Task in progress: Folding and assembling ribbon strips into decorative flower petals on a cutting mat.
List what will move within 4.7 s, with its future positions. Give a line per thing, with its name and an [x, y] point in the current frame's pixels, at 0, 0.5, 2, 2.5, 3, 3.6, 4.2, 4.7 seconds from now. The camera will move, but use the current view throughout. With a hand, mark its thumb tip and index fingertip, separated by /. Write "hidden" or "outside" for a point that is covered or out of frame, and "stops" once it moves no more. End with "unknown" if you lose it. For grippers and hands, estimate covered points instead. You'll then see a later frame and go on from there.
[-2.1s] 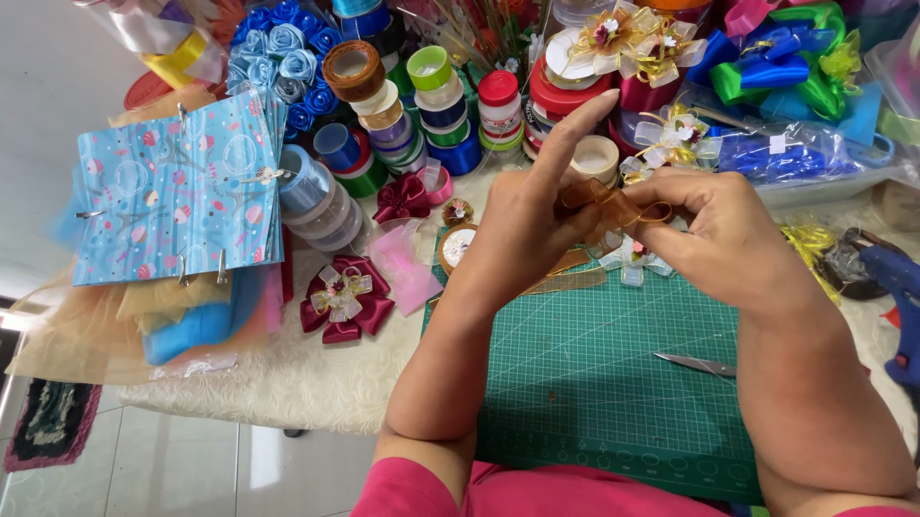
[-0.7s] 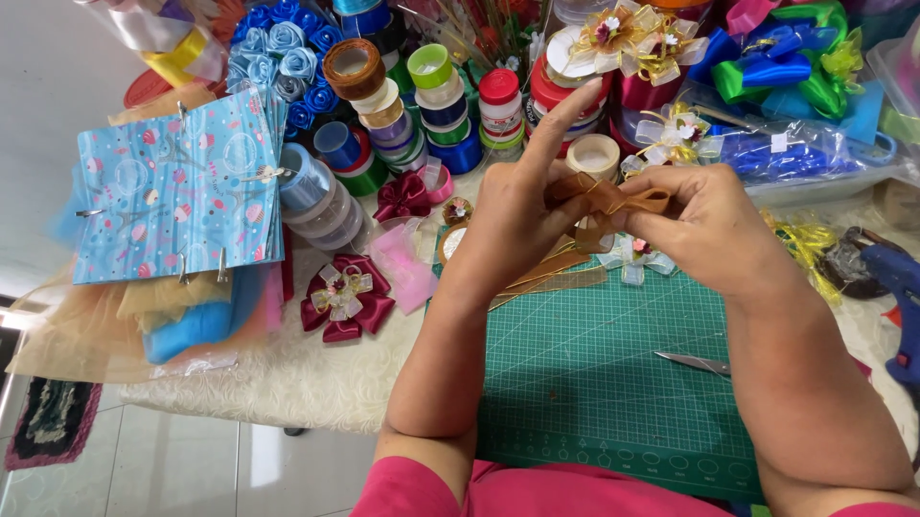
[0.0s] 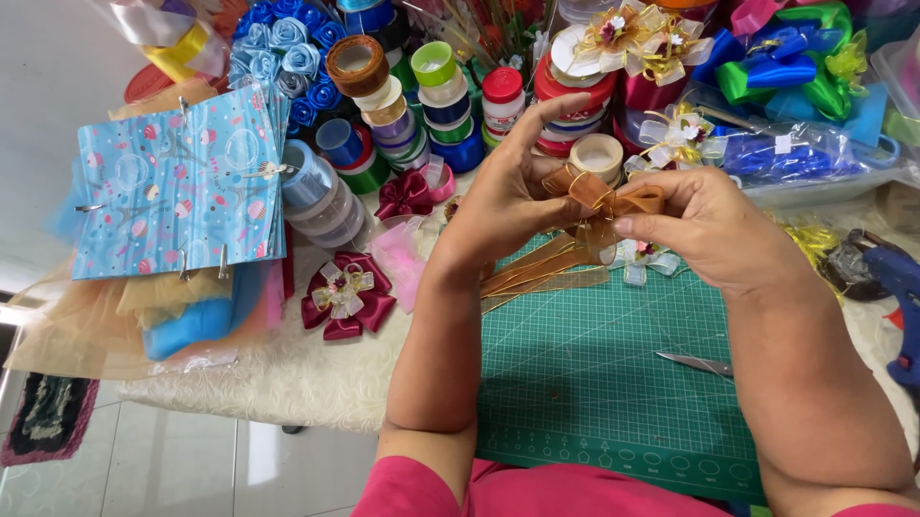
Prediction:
brown organza ribbon flower with gold edges: [602, 204] [603, 202] [600, 208] [599, 209] [600, 209] [607, 192] [605, 164] [605, 152]
left hand: [600, 205]/[588, 103] [599, 206]/[587, 102] [590, 221]/[597, 112] [583, 226]/[595, 113] [583, 231]/[601, 115] [594, 217]/[592, 99] [597, 181]/[565, 79] [609, 175]/[572, 78]
right hand: [614, 226]/[597, 209] [617, 225]/[599, 210] [610, 234]/[592, 218] [610, 235]/[591, 224] [612, 240]/[591, 220] [620, 227]/[617, 195] [636, 175]/[662, 158] [607, 181]/[617, 179]

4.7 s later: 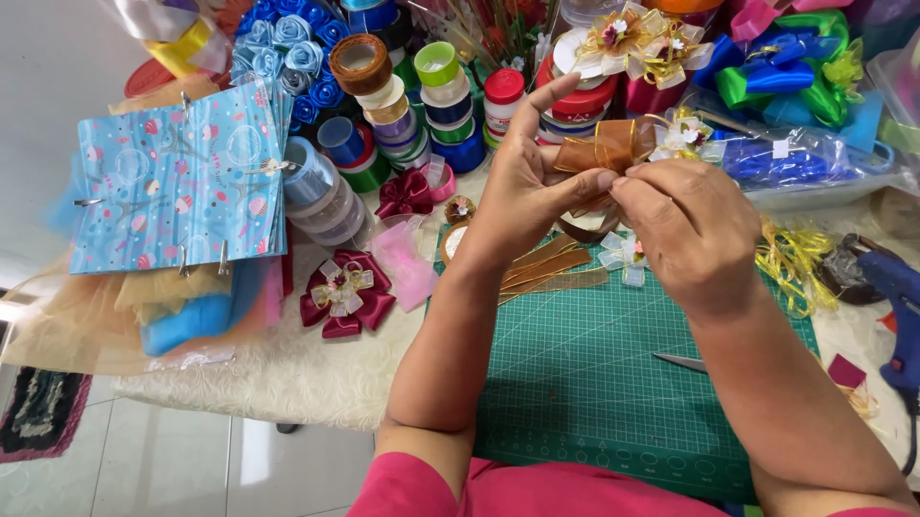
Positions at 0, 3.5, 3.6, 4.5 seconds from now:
brown organza ribbon flower with gold edges: [607, 154] [535, 121] [546, 130] [597, 134]
needle with white thread: hidden [690, 337] [685, 327] [604, 167]
left hand: [611, 176]/[574, 80] [533, 139]/[462, 54] [551, 147]/[483, 57] [592, 164]/[546, 74]
right hand: [609, 182]/[619, 180] [851, 296]/[855, 298] [690, 224]/[691, 199] [613, 175]/[611, 163]

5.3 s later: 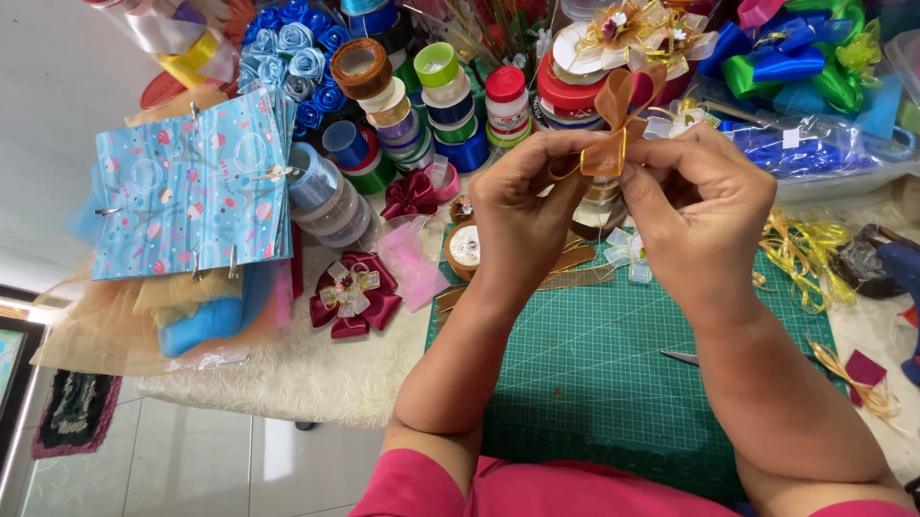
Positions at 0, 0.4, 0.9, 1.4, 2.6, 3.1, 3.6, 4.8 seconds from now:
brown organza ribbon flower with gold edges: [612, 135] [625, 132] [640, 131] [609, 121] [609, 121] [609, 121] [612, 121] [602, 126]
left hand: [599, 162]/[600, 142] [602, 159]/[602, 138] [607, 163]/[607, 142] [591, 144]/[586, 119] [596, 147]/[597, 115] [587, 150]/[589, 135] [593, 149]/[598, 135] [598, 150]/[581, 105]
right hand: [612, 154]/[618, 150] [619, 148]/[623, 150] [625, 143]/[635, 164] [616, 149]/[619, 150] [624, 145]/[626, 149] [618, 149]/[621, 151] [626, 149]/[625, 147] [613, 152]/[618, 154]

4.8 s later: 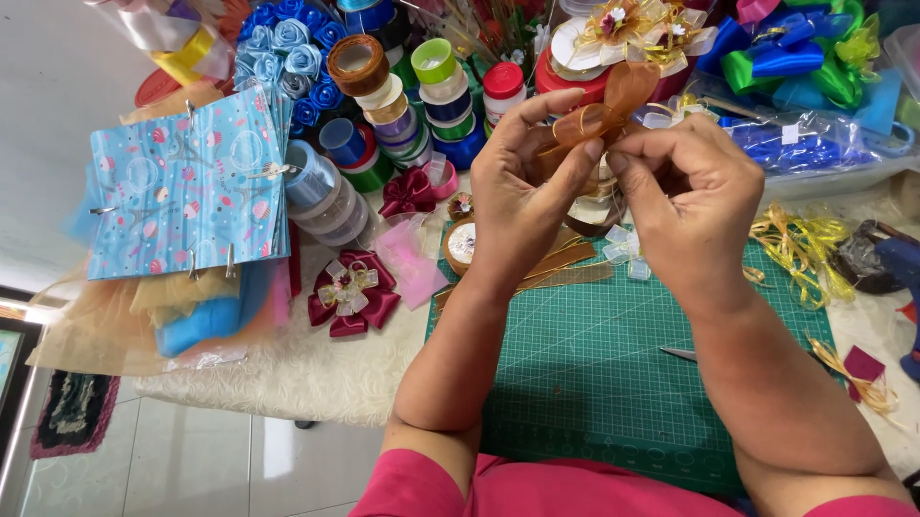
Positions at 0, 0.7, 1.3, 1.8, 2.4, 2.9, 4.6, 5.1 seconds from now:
brown organza ribbon flower with gold edges: [601, 121] [593, 133] [592, 135] [593, 136] [591, 136] [602, 139] [489, 98] [465, 93]
left hand: [597, 146]/[580, 100] [581, 144]/[563, 91] [579, 147]/[548, 82] [582, 151]/[544, 76] [583, 149]/[538, 73] [608, 163]/[557, 72] [495, 115]/[421, 45] [467, 110]/[389, 46]
right hand: [612, 147]/[617, 149] [607, 153]/[610, 154] [599, 159]/[608, 166] [600, 158]/[609, 170] [610, 155]/[614, 154] [619, 154]/[622, 150] unknown

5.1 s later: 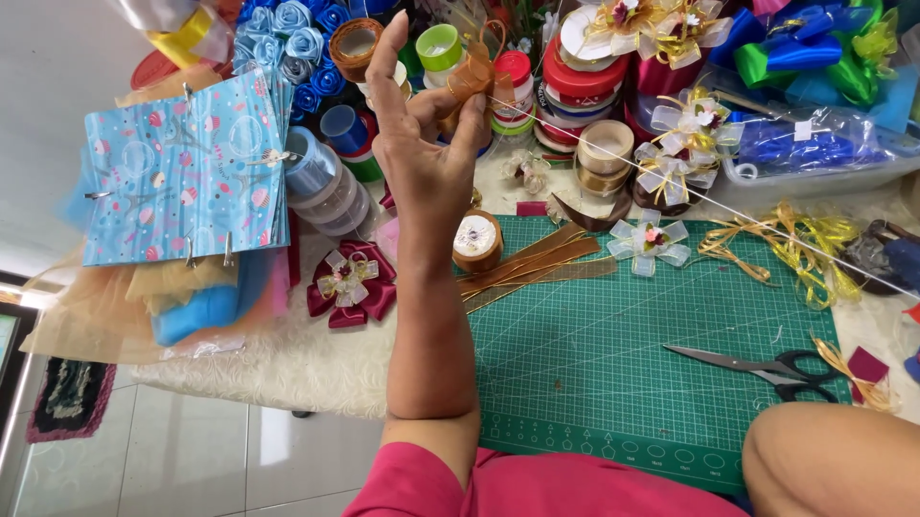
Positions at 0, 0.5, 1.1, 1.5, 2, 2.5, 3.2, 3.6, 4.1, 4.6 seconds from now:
brown organza ribbon flower with gold edges: [474, 79] [526, 68] [657, 120] [644, 152] [626, 159] [591, 114] [612, 108] stops
left hand: [476, 96]/[397, 26] [507, 93]/[431, 31] [629, 149]/[563, 65] [617, 170]/[569, 64] [620, 174]/[580, 68] [583, 133]/[513, 47] [596, 135]/[521, 55] [598, 136]/[527, 54] stops

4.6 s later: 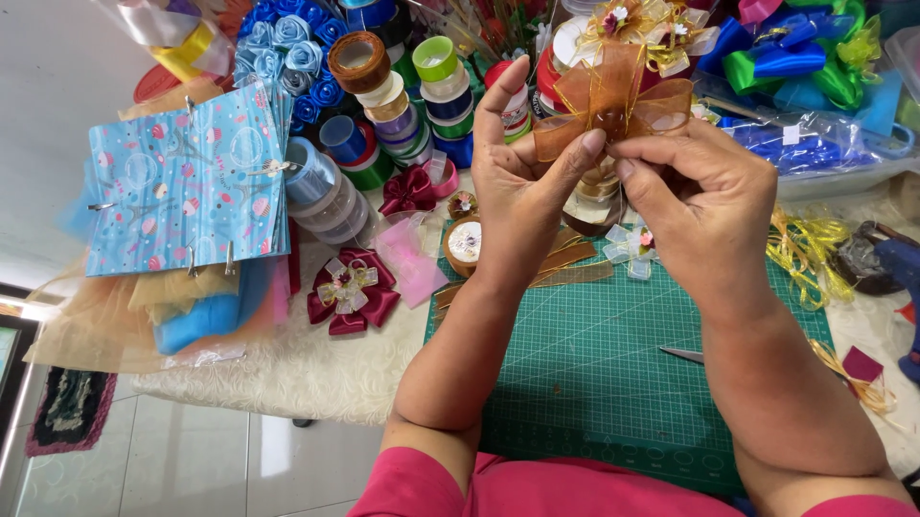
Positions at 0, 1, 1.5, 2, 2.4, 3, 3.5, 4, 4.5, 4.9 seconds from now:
left hand: [596, 141]/[526, 64] [590, 136]/[522, 63] [588, 134]/[520, 61] [593, 138]/[524, 63] [582, 135]/[519, 57] [602, 144]/[525, 59] [612, 152]/[528, 79] [597, 138]/[518, 62] [586, 137]/[520, 71] [593, 139]/[527, 77]

